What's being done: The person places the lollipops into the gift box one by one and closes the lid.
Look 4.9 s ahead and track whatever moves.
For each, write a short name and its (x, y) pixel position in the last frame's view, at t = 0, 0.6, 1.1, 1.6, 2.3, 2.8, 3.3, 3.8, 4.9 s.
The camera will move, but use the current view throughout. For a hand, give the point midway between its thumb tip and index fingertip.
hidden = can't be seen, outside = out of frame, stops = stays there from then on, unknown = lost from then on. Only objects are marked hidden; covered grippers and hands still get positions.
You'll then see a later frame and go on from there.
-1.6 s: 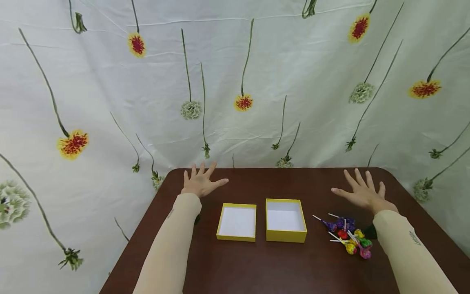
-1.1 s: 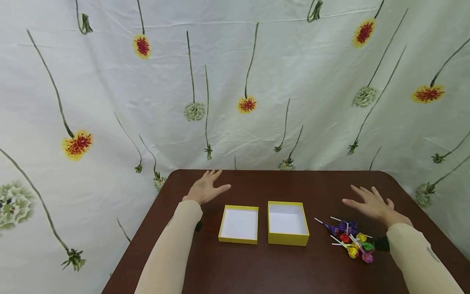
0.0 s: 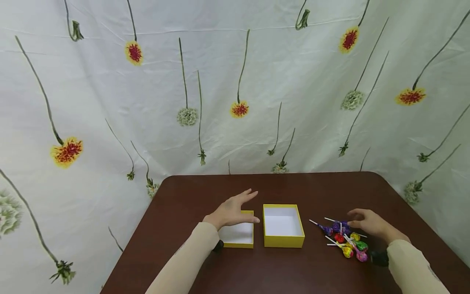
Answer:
purple lollipop: (343, 225) (344, 223) (343, 222) (343, 220) (343, 220) (346, 218) (343, 215) (341, 208) (328, 204)
left hand: (249, 203) (258, 219) (258, 223) stops
right hand: (337, 218) (334, 222) (334, 222) (335, 221) (335, 220) (338, 216) (335, 212) (332, 206) (317, 200)

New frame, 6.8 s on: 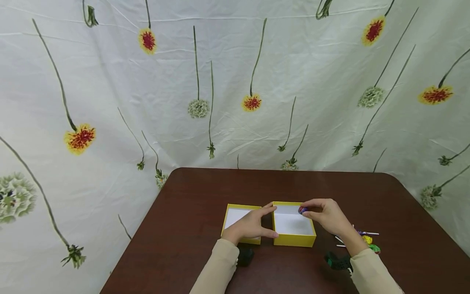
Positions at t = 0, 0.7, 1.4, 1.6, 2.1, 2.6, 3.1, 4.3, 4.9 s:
purple lollipop: (303, 211) (289, 216) (283, 222) (281, 224) (280, 228) (279, 231) hidden (280, 232) (280, 232)
right hand: (291, 210) (277, 215) (271, 222) (270, 224) (268, 229) (269, 231) (269, 232) (281, 215) (308, 211)

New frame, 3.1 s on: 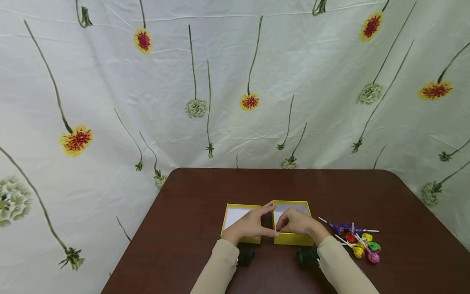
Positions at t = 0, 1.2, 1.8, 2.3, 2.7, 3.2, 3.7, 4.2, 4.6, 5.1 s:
purple lollipop: (336, 228) (336, 228) (336, 228) (336, 228) (336, 228) (333, 227) (332, 226) (333, 223) (333, 215) (332, 207)
right hand: (269, 231) (280, 214) (307, 209) (321, 213) (325, 218) (329, 224) (325, 227) (324, 224) (324, 217) (325, 206)

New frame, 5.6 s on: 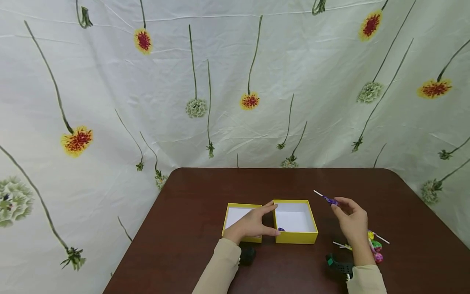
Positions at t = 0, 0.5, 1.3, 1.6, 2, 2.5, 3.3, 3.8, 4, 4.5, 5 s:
purple lollipop: (330, 201) (324, 201) (308, 200) (303, 200) (297, 202) (288, 210) (281, 219) (281, 225) stops
right hand: (323, 201) (317, 198) (298, 198) (293, 200) (286, 202) (276, 210) (270, 217) (271, 223) (271, 224) (273, 212) (304, 199)

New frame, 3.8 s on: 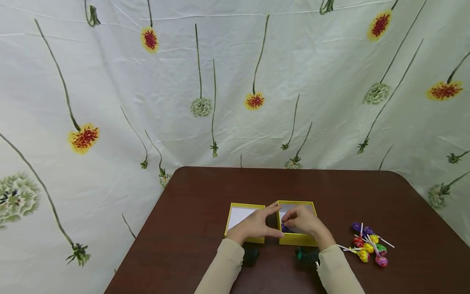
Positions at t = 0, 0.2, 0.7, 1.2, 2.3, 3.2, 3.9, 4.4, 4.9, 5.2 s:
purple lollipop: (356, 227) (356, 227) (356, 227) hidden hidden hidden (350, 215) (350, 206) (347, 199) (343, 196)
right hand: (274, 223) (274, 225) (276, 213) (308, 200) (346, 216) (343, 222) (338, 212) (338, 203) (336, 195) (332, 193)

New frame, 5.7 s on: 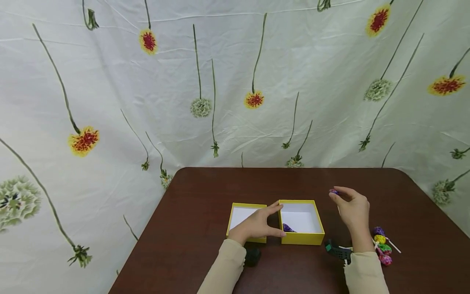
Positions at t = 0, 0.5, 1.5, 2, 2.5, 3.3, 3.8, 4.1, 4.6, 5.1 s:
purple lollipop: (334, 192) (320, 193) (297, 202) (289, 209) (286, 213) (286, 220) stops
right hand: (324, 189) (310, 190) (285, 202) (278, 208) (276, 211) (275, 219) (275, 219) (275, 218) (278, 209) (303, 199)

